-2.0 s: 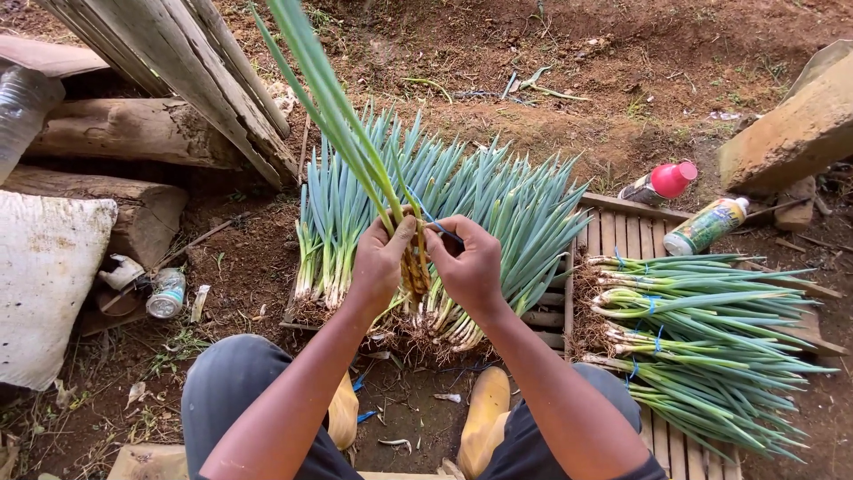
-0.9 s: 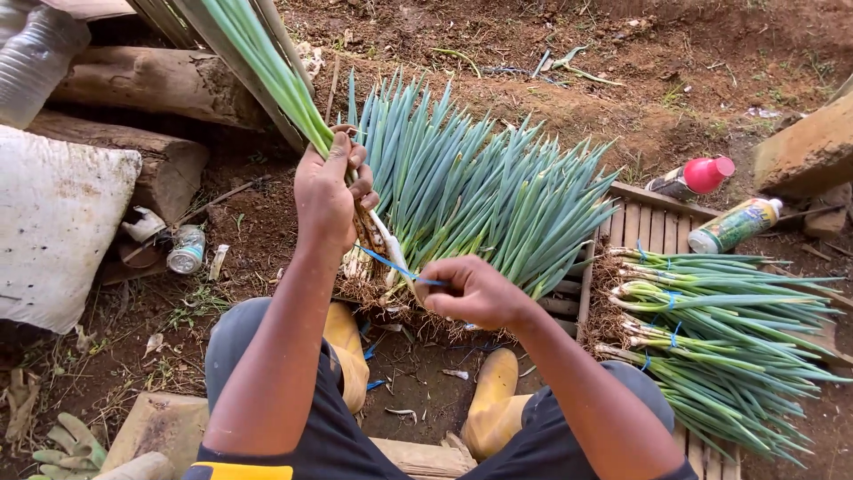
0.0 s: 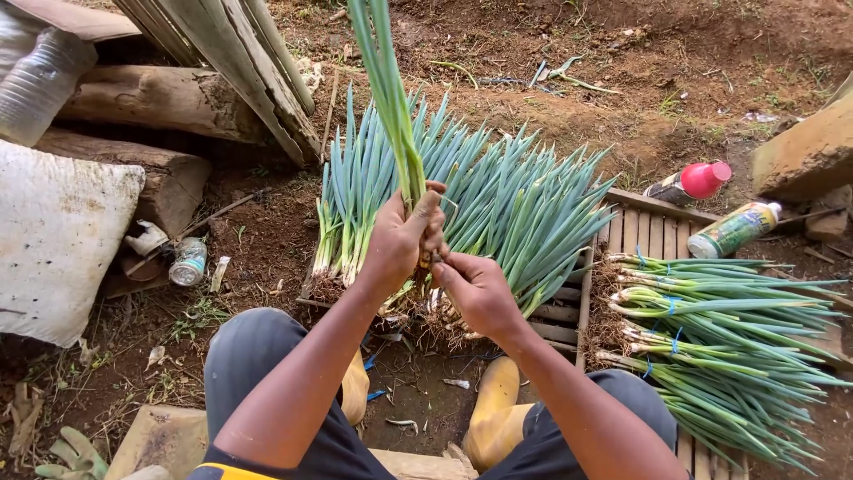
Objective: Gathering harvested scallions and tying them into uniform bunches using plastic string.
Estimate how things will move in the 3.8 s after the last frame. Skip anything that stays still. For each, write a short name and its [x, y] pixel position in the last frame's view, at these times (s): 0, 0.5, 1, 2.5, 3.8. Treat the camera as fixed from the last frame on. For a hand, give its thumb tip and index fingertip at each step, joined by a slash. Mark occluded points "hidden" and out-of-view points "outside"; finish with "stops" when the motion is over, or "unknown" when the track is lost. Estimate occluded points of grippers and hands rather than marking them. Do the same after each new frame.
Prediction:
bunch of green scallions: [405, 157] [331, 120] [282, 129] [306, 94] [322, 113]
blue plastic string: [436, 260] [468, 348] [477, 348] hidden [440, 300]
left hand: [432, 197]/[443, 193] [366, 146]/[383, 146] [321, 151]/[321, 125] [325, 125]/[330, 121] [338, 144]/[343, 143]
right hand: [441, 271]/[429, 288] [393, 388]/[374, 390] [397, 371]/[387, 364] [413, 286]/[408, 293] [413, 309]/[413, 302]

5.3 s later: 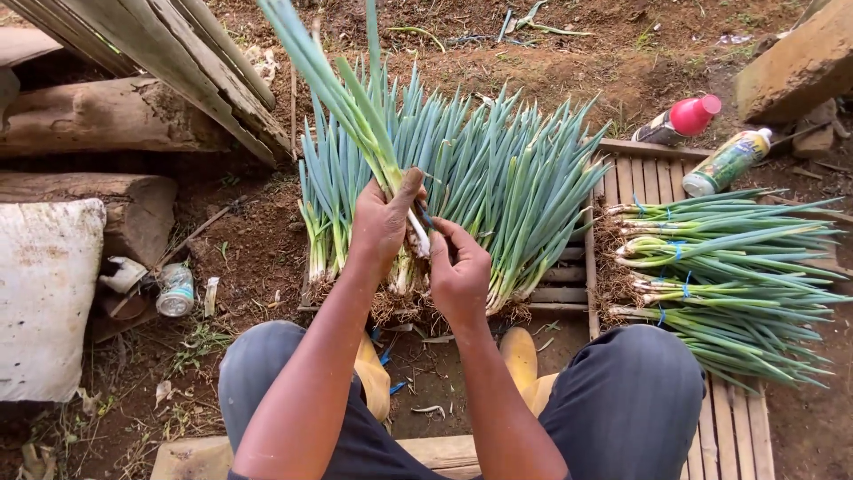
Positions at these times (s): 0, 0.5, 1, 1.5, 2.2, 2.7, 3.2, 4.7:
bunch of green scallions: [373, 147] [353, 166] [377, 170] [410, 186] [250, 161] [210, 159] [228, 159] [238, 97]
blue plastic string: [428, 220] [486, 210] [439, 226] [470, 236] [553, 238] [464, 260] [376, 276] hidden
left hand: [420, 170]/[415, 184] [388, 169]/[383, 164] [410, 184]/[409, 168] [441, 213]/[438, 193] [254, 170]/[263, 202] [242, 148]/[231, 143] [277, 161]/[266, 160] [286, 132]/[284, 141]
right hand: [436, 238]/[427, 220] [522, 231]/[512, 226] [430, 250]/[418, 239] [437, 248]/[430, 247] [506, 265]/[495, 271] [443, 278]/[435, 287] [356, 299]/[356, 303] [304, 255]/[305, 258]

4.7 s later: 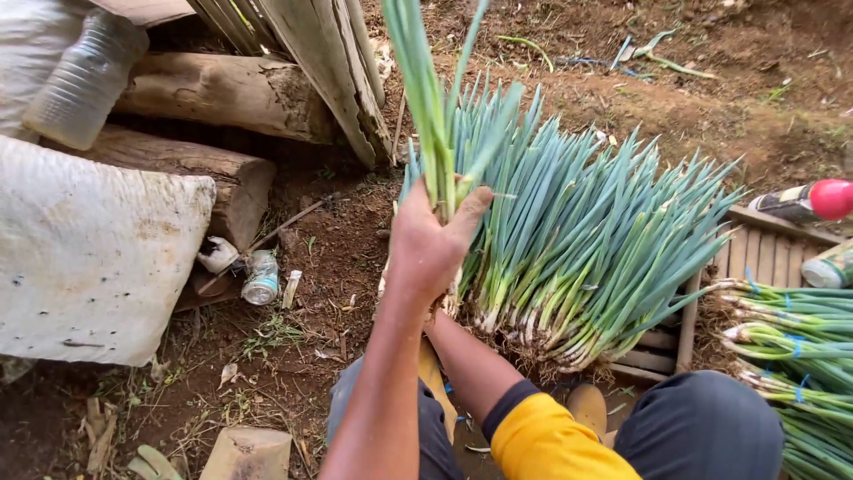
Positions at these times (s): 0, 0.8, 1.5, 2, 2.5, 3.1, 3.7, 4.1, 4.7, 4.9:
bunch of green scallions: [435, 140] [500, 183] [689, 195] [717, 205] [690, 185] [731, 246] [789, 250] [746, 249] [660, 215] [643, 207]
blue plastic string: hidden hidden hidden hidden hidden hidden [717, 245] [660, 252] [751, 272] [697, 281]
left hand: [486, 193]/[460, 190] [540, 217]/[527, 220] [740, 273]/[705, 238] [748, 297]/[701, 218] [694, 279]/[681, 239] [679, 337]/[665, 283] [724, 397]/[678, 318] [754, 367]/[686, 342] [678, 276]/[647, 256] [660, 272]/[629, 254]
right hand: [392, 271]/[389, 273] [528, 276]/[521, 248] [649, 315]/[635, 272] [679, 330]/[677, 300] [850, 294]/[830, 300] [667, 297]/[644, 282] [720, 265]/[703, 278] [695, 268]/[685, 268] [669, 321]/[675, 297] [658, 320]/[664, 301]

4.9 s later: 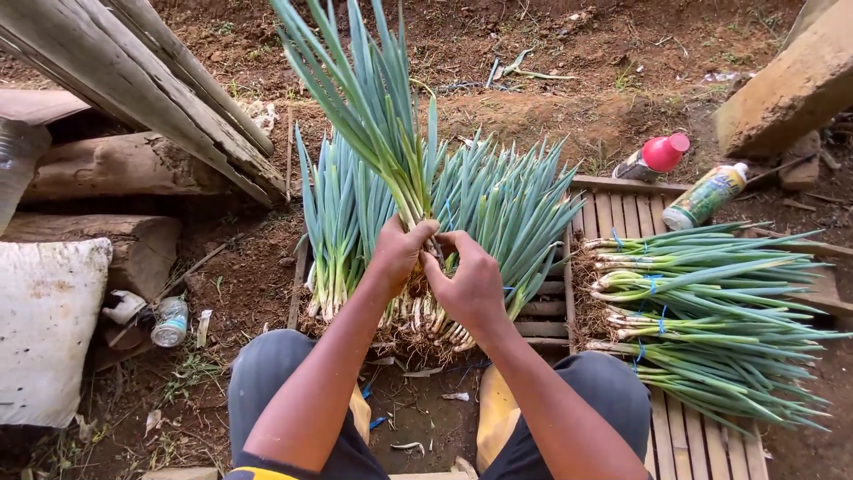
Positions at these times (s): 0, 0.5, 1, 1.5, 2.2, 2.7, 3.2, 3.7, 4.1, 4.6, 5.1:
bunch of green scallions: [403, 173] [408, 174] [427, 178] [454, 182] [453, 181] [489, 196] [474, 200] [421, 173] [413, 173] [426, 172] [434, 184]
blue plastic string: [449, 220] [458, 232] [466, 243] [472, 243] [469, 247] [460, 251] [450, 255] [424, 224] [417, 225] [436, 223] [444, 231]
left hand: [439, 223]/[428, 217] [443, 225]/[432, 217] [449, 239]/[444, 234] [472, 257]/[461, 238] [471, 249]/[463, 241] [466, 279]/[456, 263] [484, 241]/[476, 255] [431, 208]/[438, 226] [435, 204]/[452, 240] [433, 211]/[428, 230] [437, 221]/[426, 240]
right hand: [426, 257]/[433, 242] [430, 267]/[432, 257] [483, 240]/[479, 239] [486, 244]/[484, 245] [478, 250]/[470, 250] [462, 263]/[466, 265] [493, 216]/[486, 204] [461, 250]/[451, 222] [470, 237]/[460, 224] [440, 257]/[457, 212] [436, 248]/[453, 226]

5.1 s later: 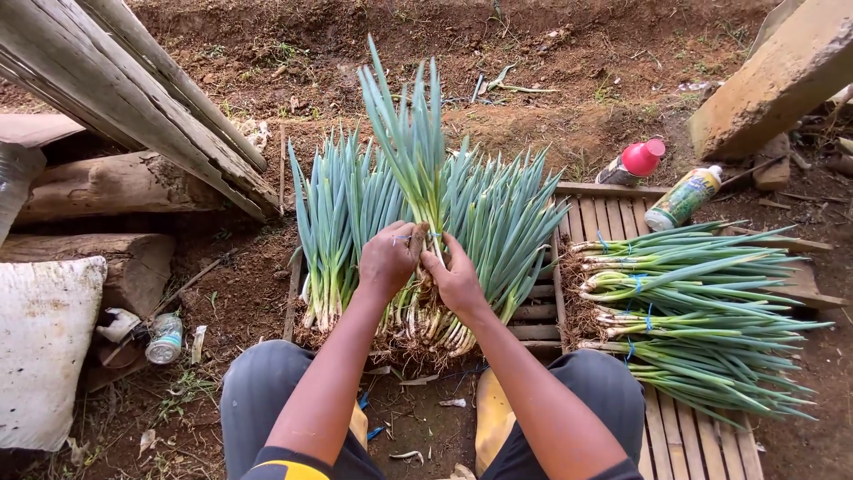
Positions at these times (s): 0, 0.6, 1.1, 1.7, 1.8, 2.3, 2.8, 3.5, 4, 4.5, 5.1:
bunch of green scallions: [422, 193] [417, 243] [417, 249] stops
blue plastic string: [433, 236] [428, 286] [418, 286] [422, 284] [424, 282] [423, 289] [418, 295] stops
left hand: [426, 226]/[416, 246] [423, 286]/[415, 295] [419, 287]/[416, 294] [419, 285]/[414, 299] [413, 286]/[409, 298] [416, 293]/[414, 295] [419, 302]/[413, 301] [425, 309]/[424, 293] [413, 305]/[415, 304] stops
right hand: [426, 253]/[441, 232] [419, 296]/[428, 272] [419, 294]/[415, 289] [433, 280]/[433, 282] [436, 278]/[437, 279] [429, 288]/[427, 287] [419, 298]/[416, 293] [418, 306]/[407, 301] [420, 300]/[417, 299] [416, 299]/[413, 300] [418, 303]/[413, 305]

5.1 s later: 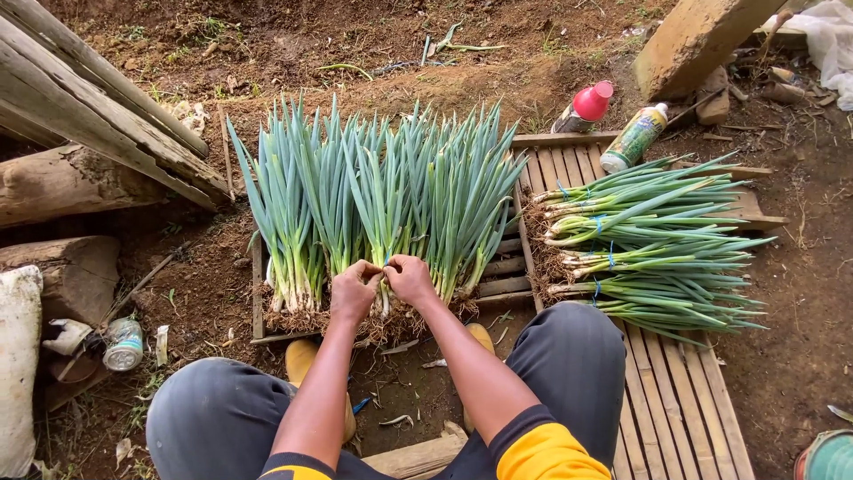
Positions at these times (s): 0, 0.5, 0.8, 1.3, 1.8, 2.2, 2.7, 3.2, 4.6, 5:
left hand: [380, 278]/[383, 274] [385, 276]/[385, 275] [386, 280]/[388, 280] [384, 272]/[386, 272] [385, 271]/[383, 273] [384, 269]/[382, 269] [373, 270]/[368, 267] [375, 275]/[372, 271] [375, 265]/[380, 267] [375, 261]/[375, 265]
right hand: [385, 272]/[380, 276] [393, 266]/[388, 261] [393, 276]/[387, 259] [386, 278]/[388, 272] [384, 276]/[386, 277] [394, 269]/[393, 270] [412, 263]/[411, 264] [413, 257]/[411, 259] [398, 252]/[400, 253] [403, 251]/[406, 253]

